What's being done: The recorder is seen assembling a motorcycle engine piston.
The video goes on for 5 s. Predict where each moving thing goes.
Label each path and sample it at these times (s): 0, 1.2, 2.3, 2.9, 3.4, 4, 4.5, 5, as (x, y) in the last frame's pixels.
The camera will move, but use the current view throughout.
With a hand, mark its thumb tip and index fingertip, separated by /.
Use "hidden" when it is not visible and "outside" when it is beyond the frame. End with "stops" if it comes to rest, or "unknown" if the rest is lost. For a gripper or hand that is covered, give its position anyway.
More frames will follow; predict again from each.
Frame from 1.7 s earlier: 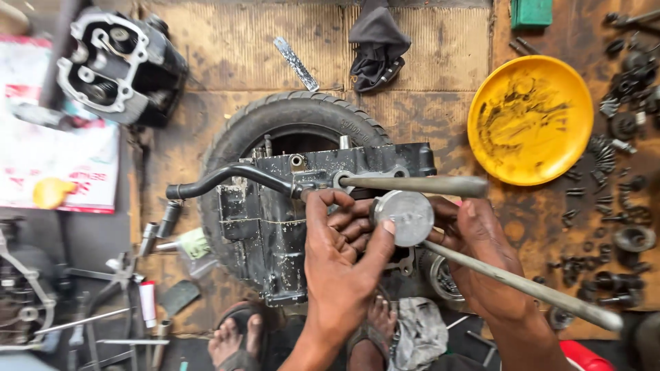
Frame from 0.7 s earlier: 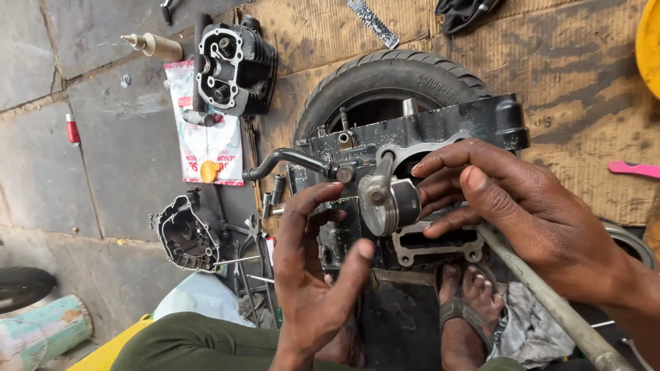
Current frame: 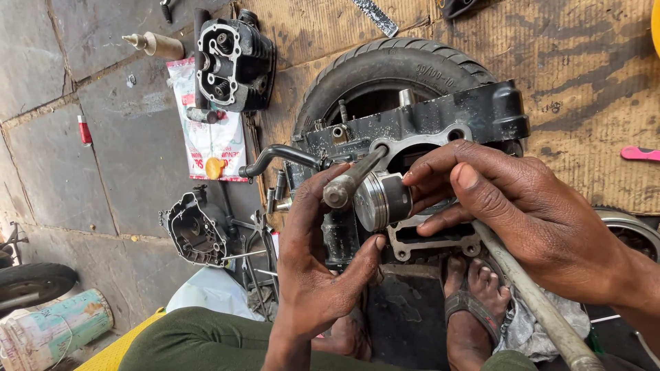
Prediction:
silver piston: (383, 201) (385, 202) (392, 202) (386, 202) (388, 206) (449, 189) (427, 197) (379, 214)
left hand: (380, 239)/(343, 167) (380, 239)/(343, 167) (382, 240)/(343, 164) (382, 238)/(341, 169) (388, 243)/(342, 164) (367, 236)/(356, 175) (374, 243)/(361, 179) (367, 246)/(341, 196)
right hand: (461, 176)/(409, 183) (464, 179)/(412, 190) (471, 172)/(425, 188) (463, 182)/(422, 194) (467, 181)/(421, 189) (490, 184)/(473, 163) (486, 182)/(478, 157) (475, 191)/(452, 152)

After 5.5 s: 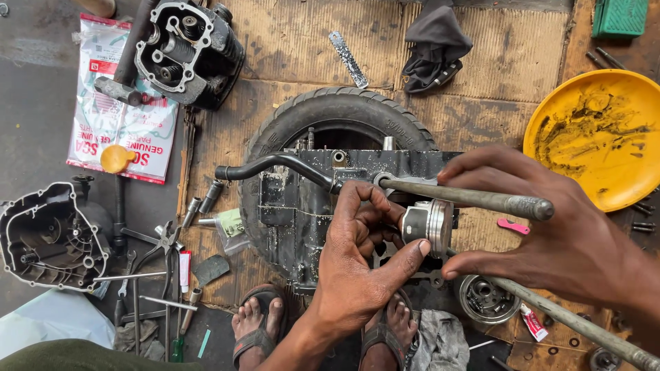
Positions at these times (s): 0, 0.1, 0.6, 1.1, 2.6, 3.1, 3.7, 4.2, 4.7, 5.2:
silver piston: (428, 227) (428, 229) (420, 231) (415, 236) (407, 238) (405, 237) (407, 238) (407, 238) (405, 238) (405, 233)
left hand: (425, 247)/(389, 208) (425, 247)/(389, 208) (402, 246)/(380, 217) (396, 253)/(378, 223) (404, 260)/(371, 231) (402, 261)/(365, 233) (402, 259)/(366, 232) (403, 257)/(367, 230) (404, 265)/(367, 232) (406, 256)/(368, 227)
right hand: (450, 268)/(440, 190) (440, 271)/(435, 185) (433, 264)/(447, 201) (421, 258)/(439, 212) (413, 243)/(434, 187) (411, 238)/(436, 186) (420, 216)/(434, 213) (416, 225)/(426, 202) (421, 222)/(431, 212) (424, 234)/(431, 214)

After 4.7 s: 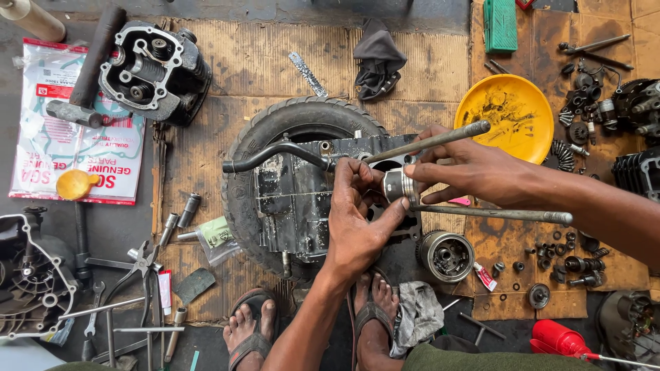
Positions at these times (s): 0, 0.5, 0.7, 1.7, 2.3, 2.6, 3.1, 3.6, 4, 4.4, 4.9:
silver piston: (400, 185) (398, 182) (396, 182) (394, 185) (384, 185) (385, 180) (381, 182) (386, 187) stops
left hand: (406, 203)/(373, 182) (405, 196)/(372, 180) (404, 196)/(371, 180) (401, 198)/(373, 178) (397, 202)/(394, 160) (427, 211)/(403, 148) (428, 205)/(388, 145) (432, 195)/(398, 154) (434, 196)/(403, 158) (427, 203)/(403, 152) (432, 199)/(393, 153)
right hand: (410, 170)/(410, 170) (414, 178)/(410, 172) (414, 185)/(411, 168) (420, 184)/(415, 157) (423, 190)/(404, 162) (425, 179)/(405, 162) (431, 175)/(416, 155) (426, 183)/(408, 165) stops

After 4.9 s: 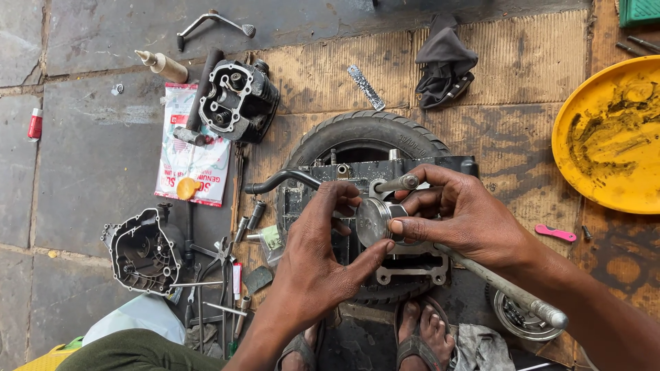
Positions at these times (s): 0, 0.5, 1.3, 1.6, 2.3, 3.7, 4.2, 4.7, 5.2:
silver piston: (379, 223) (379, 224) (402, 225) (419, 221) (435, 219) (419, 214) stops
light grey rag: (484, 348) (484, 348) (484, 348) (484, 348) (484, 348) (440, 298) (443, 285) (448, 325) (378, 366)
left hand: (390, 247)/(358, 191) (387, 256)/(363, 193) (421, 267)/(364, 191) (405, 234)/(369, 199) (411, 227)/(393, 200) (437, 288)/(462, 259) (475, 283)/(476, 258) (473, 295)/(471, 280) (384, 340)/(380, 341)
right hand: (396, 228)/(392, 200) (396, 230)/(390, 201) (436, 224)/(425, 205) (456, 216)/(437, 203) (480, 218)/(473, 190) (479, 263)/(472, 276) (452, 319)/(451, 289) outside/(609, 370) (594, 361)/(602, 364)

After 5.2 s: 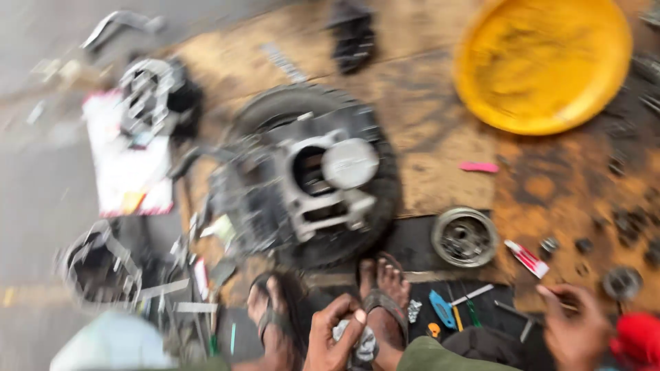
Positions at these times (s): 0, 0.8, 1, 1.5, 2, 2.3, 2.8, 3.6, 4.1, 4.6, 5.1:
black engine crankcase with long studs: (294, 191) (294, 191) (294, 191) (294, 191) (294, 191) (294, 191) (294, 191) (294, 191) (294, 191) (352, 225) (344, 222)
black rubber tyre: (304, 175) (304, 175) (304, 175) (304, 175) (304, 175) (304, 175) (304, 175) (304, 175) (304, 175) (339, 197) (325, 194)
light grey rag: (356, 338) outside outside (223, 313) (238, 254) (121, 347) (283, 332) (263, 344) (263, 344) hidden hidden
left hand: (354, 308)/(350, 311) (148, 320)/(152, 320) (161, 279)/(161, 273) (346, 288)/(338, 256) (365, 265)/(324, 198) (278, 301)/(270, 294) (315, 300)/(318, 296) (311, 290)/(309, 290) unknown
right hand: (544, 290)/(551, 292) (297, 151)/(301, 183) (273, 137)/(268, 160) unknown

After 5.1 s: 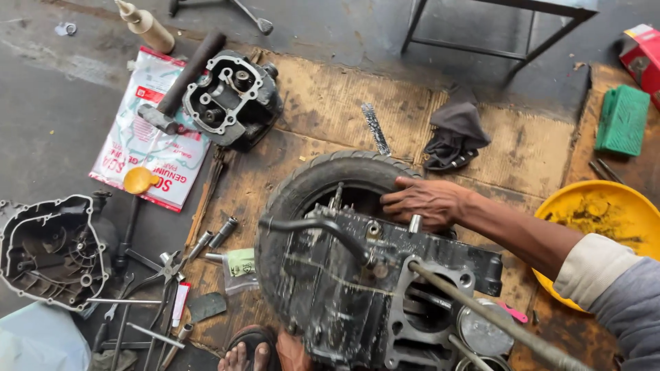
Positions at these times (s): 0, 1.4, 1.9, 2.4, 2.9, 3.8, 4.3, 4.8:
black engine crankcase with long studs: (376, 294) (399, 251) (394, 235) (378, 253) outside stops
black rubber tyre: (353, 249) (400, 242) (394, 237) (381, 269) hidden hidden hidden hidden
left hand: (311, 351)/(290, 342) (305, 273)/(296, 274) (317, 272)/(306, 251) (297, 226)/(287, 220) outside outside unknown
right hand: (414, 228)/(399, 221) (450, 285)/(460, 275) (427, 282)/(440, 272) (371, 320)/(376, 306) outside outside outside outside

